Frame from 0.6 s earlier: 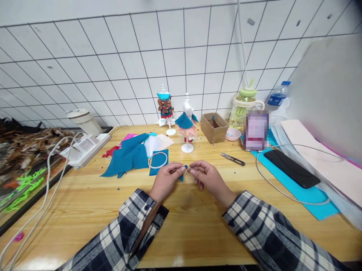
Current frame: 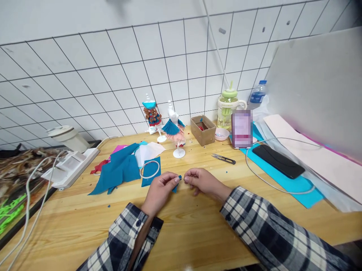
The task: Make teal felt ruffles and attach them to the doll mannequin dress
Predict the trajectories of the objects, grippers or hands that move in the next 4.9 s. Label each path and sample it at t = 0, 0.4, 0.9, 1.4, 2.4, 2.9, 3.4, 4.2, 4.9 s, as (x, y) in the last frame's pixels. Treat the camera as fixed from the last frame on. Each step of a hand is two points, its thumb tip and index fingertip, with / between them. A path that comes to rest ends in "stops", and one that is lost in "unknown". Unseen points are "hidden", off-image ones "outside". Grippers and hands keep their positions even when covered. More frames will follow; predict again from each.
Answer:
left hand: (180, 179)/(180, 181) (182, 192)/(184, 196) (178, 182)/(177, 186) (181, 178)/(179, 179) (182, 179)/(184, 181) (182, 181)/(185, 181) (181, 180)/(182, 178) (182, 181)/(181, 180) (182, 181)/(181, 183)
right hand: (183, 181)/(184, 181) (186, 187)/(185, 189) (183, 183)/(183, 186) (183, 178)/(182, 179) (183, 178)/(182, 178) (183, 180)/(182, 177) (183, 178)/(183, 177) (184, 179)/(183, 176) (183, 181)/(180, 179)

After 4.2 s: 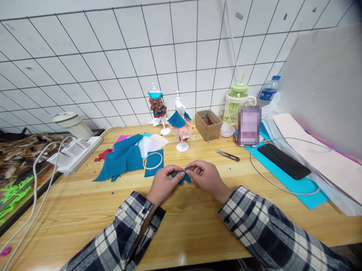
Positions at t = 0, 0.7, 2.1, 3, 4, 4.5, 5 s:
small pleated teal ruffle: (184, 177) (184, 179) (182, 177) (185, 174) (177, 181) (183, 174) (185, 177)
left hand: (185, 173)/(184, 173) (186, 174)/(184, 175) (184, 172)/(182, 175) (183, 168)/(181, 165) (181, 176)/(188, 164) (186, 175)/(187, 172) (192, 185)/(189, 185)

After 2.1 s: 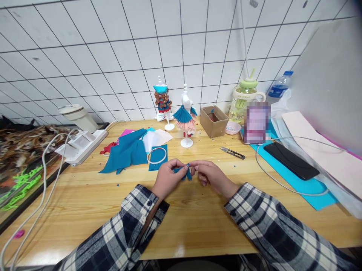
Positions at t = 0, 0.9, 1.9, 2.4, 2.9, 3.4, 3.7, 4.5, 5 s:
small pleated teal ruffle: (186, 172) (189, 170) (181, 176) (188, 169) (189, 172) (191, 168) (187, 167) (206, 154) (192, 133)
white doll mannequin with teal and pink dress: (185, 117) (185, 117) (185, 117) (185, 117) (185, 117) (185, 117) (185, 117) (186, 119) (183, 137)
left hand: (188, 168)/(185, 170) (187, 163)/(186, 160) (186, 171)/(192, 159) (191, 170)/(191, 168) (196, 180)/(192, 180) (194, 176)/(192, 165) (194, 173)/(192, 170) (190, 138)/(190, 140) (185, 166)/(189, 171)
right hand: (194, 168)/(187, 166) (191, 165)/(192, 169) (190, 172)/(188, 168) (192, 165)/(193, 167) (190, 168)/(192, 168) (193, 164)/(193, 163) (192, 167)/(190, 163) (210, 150)/(211, 150) (195, 121)/(194, 123)

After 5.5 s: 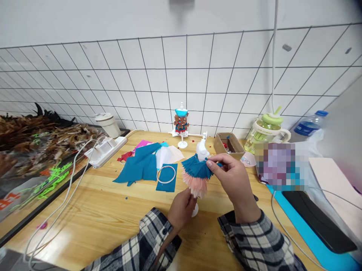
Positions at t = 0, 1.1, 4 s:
small pleated teal ruffle: (203, 169) (203, 171) (180, 158)
white doll mannequin with teal and pink dress: (198, 169) (200, 173) (183, 165)
left hand: (194, 196)/(196, 201) (195, 196)/(196, 202) (194, 188)/(198, 194)
right hand: (208, 162)/(207, 162) (210, 164)/(209, 151) (211, 181)/(204, 170)

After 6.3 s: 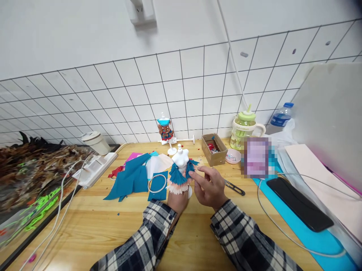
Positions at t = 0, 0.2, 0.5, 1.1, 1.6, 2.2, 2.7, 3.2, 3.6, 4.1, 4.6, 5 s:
white doll mannequin with teal and pink dress: hidden hidden hidden (182, 159) (182, 156) (181, 157) (181, 157) (181, 157) (181, 157) (181, 155) (172, 154) (180, 158)
teal felt rectangle: (158, 187) (158, 187) (158, 187) (158, 187) (158, 187) (158, 187) (145, 187) (152, 208) (164, 210) (189, 194) stops
thin white tape ring: (158, 183) (158, 183) (158, 183) (158, 183) (158, 183) (158, 182) (145, 178) stops
right hand: (196, 181)/(187, 174) (201, 183)/(190, 176) (189, 193)/(181, 178) (223, 177)/(218, 172) (227, 183)/(228, 184) (224, 181)/(225, 179) (157, 212)/(155, 197) (174, 197)/(174, 186) (177, 197)/(176, 194) (197, 190)/(195, 184) (197, 179)/(194, 176) (188, 171)/(189, 163)

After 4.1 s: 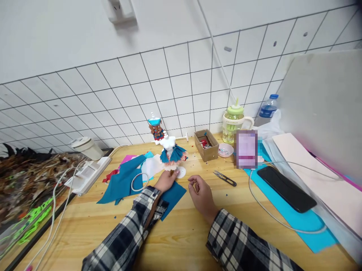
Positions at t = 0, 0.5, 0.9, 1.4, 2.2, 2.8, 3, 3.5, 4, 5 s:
white doll mannequin with teal and pink dress: (173, 154) (161, 154) (170, 157) (170, 155) (177, 158) (179, 158) stops
left hand: (178, 171)/(179, 170) (172, 179)/(175, 184) (173, 184)/(175, 190) (177, 185)/(177, 191) (182, 195)/(182, 203) (178, 193)/(175, 200) (177, 192)/(174, 197) (177, 192)/(174, 195) (182, 195)/(181, 200) (182, 195)/(183, 203)
right hand: (191, 186)/(189, 181) (189, 176)/(187, 173) (178, 169)/(180, 162) (189, 162)/(192, 155) (182, 174)/(181, 153) (190, 164)/(189, 166) (187, 165)/(192, 173) (187, 164)/(189, 170) (189, 162)/(194, 168) (190, 167)/(188, 160)

